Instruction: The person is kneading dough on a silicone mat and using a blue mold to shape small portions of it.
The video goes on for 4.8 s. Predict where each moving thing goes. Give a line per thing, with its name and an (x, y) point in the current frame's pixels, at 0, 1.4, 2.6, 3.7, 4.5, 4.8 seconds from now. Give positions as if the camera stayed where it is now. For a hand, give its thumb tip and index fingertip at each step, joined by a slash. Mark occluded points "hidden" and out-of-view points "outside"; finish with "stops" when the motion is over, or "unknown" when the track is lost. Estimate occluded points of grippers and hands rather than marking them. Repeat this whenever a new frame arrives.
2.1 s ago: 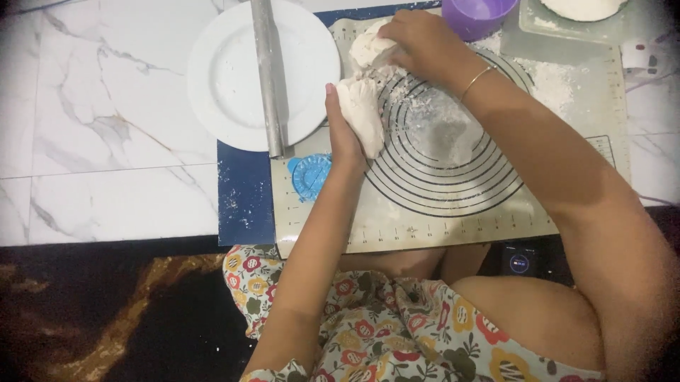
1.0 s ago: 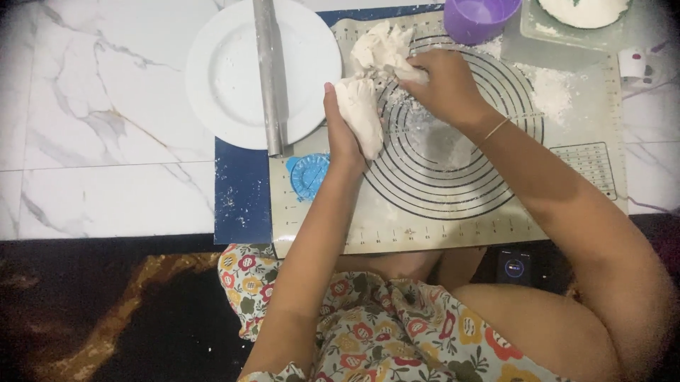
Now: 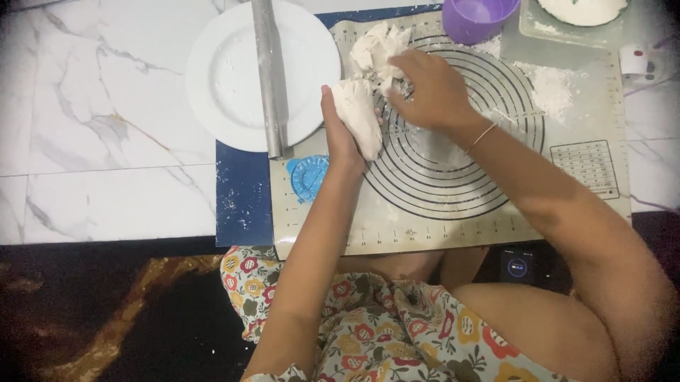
small piece of dough: (399, 83) hidden (417, 82) hidden hidden (400, 113)
right hand: (390, 88)/(388, 62) (385, 96)/(393, 100) (418, 63)/(429, 79) (388, 112)/(404, 124) (385, 103)/(406, 123) (390, 98)/(410, 120)

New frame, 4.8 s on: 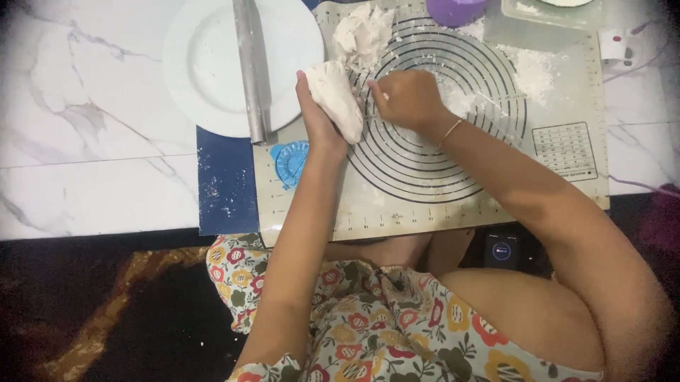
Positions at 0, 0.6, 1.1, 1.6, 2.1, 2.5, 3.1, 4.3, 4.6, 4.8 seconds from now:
small piece of dough: (385, 95) (405, 69) (398, 101) (395, 104) (392, 112) (389, 115) (391, 116) (381, 124) stops
right hand: (373, 79)/(394, 102) (413, 69)/(401, 61) (397, 60)/(412, 23) (394, 103)/(379, 83) (400, 73)/(403, 51) (391, 99)/(391, 77) (373, 124)/(376, 98) (373, 121)/(381, 119) (367, 114)/(385, 128) (367, 112)/(385, 126)

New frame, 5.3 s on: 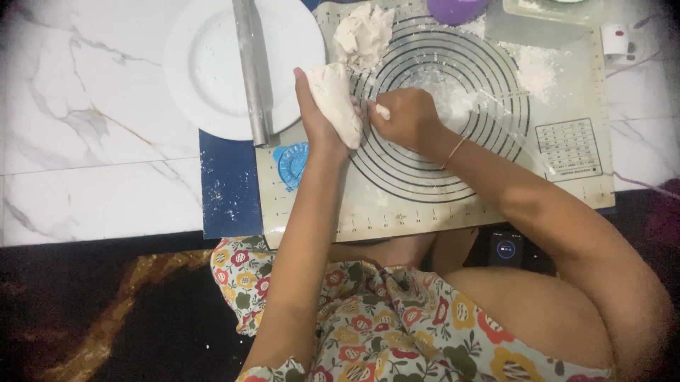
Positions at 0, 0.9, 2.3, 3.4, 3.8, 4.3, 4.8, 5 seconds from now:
smooth elongated piece of dough: (336, 102) (347, 104) stops
small piece of dough: (384, 111) (417, 116) hidden (422, 94) (410, 112) (401, 116) hidden hidden
left hand: (294, 71)/(344, 76) (314, 68)/(357, 77) (314, 71)/(354, 81) (323, 66)/(365, 79) (315, 68)/(356, 75) stops
right hand: (371, 103)/(391, 121) (439, 93)/(429, 75) (379, 109)/(400, 114) (433, 85)/(437, 96) (434, 83)/(425, 82) (395, 138)/(409, 98) (381, 112)/(395, 113) (395, 128)/(394, 125)

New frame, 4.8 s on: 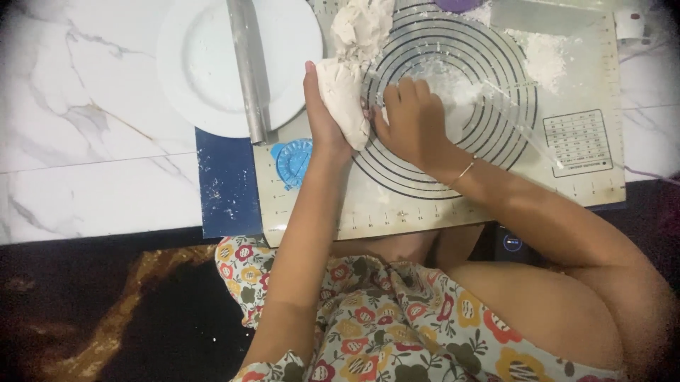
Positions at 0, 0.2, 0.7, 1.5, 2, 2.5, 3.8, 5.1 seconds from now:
smooth elongated piece of dough: (343, 100) (344, 98) (344, 99) (373, 97) (373, 98) (364, 98) (341, 92) (333, 89)
small piece of dough: hidden hidden hidden (445, 71) (372, 108) (362, 115) (329, 111) (323, 106)
left hand: (309, 64)/(353, 74) (309, 62)/(354, 73) (309, 63)/(351, 77) (340, 64)/(392, 72) (365, 72)/(390, 79) (362, 69)/(379, 75) (315, 75)/(347, 59) (307, 70)/(336, 53)
right hand: (380, 106)/(394, 107) (394, 123)/(393, 120) (377, 114)/(391, 122) (451, 42)/(448, 45) (406, 57)/(402, 48) (380, 117)/(412, 56) (356, 69)/outside (367, 54)/(388, 8)

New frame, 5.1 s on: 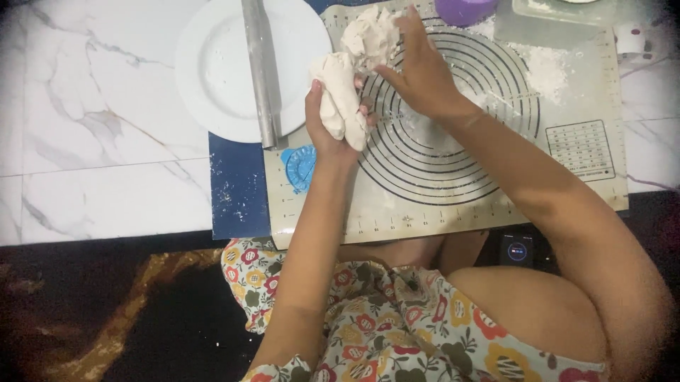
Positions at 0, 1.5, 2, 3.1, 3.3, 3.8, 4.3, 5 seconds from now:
left hand: (318, 81)/(345, 66) (337, 77)/(356, 81) (324, 77)/(343, 72) stops
right hand: (374, 67)/(394, 24) (366, 81)/(355, 9) (365, 67)/(359, 17) (382, 65)/(378, 11) (379, 69)/outside (363, 66)/(374, 16) (368, 60)/(390, 47) (367, 59)/(389, 51)

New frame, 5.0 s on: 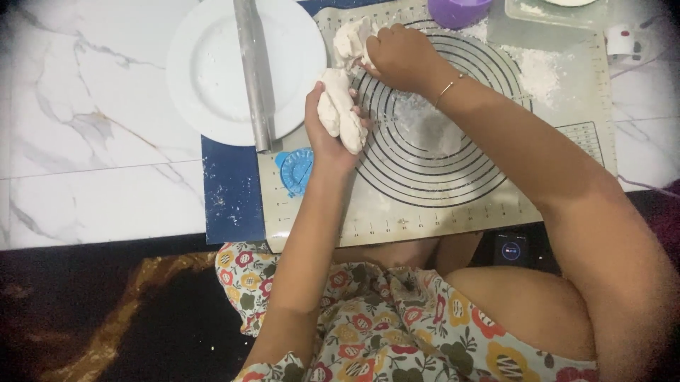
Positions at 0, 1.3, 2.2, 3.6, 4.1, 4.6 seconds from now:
smooth elongated piece of dough: (341, 108) (416, 127) (393, 138) (383, 135) (432, 138) hidden
small piece of dough: (372, 58) (448, 84) (412, 127) hidden hidden hidden
left hand: (322, 84)/(341, 79) (439, 160)/(417, 103) (324, 89)/(348, 74) (332, 86)/(357, 82) (415, 114)/(399, 95) (419, 127)/(401, 131)
right hand: (361, 64)/(383, 55) (452, 88)/(434, 91) (406, 153)/(407, 119) (386, 162)/(396, 127) (429, 69)/(411, 77) (406, 116)/(416, 135)

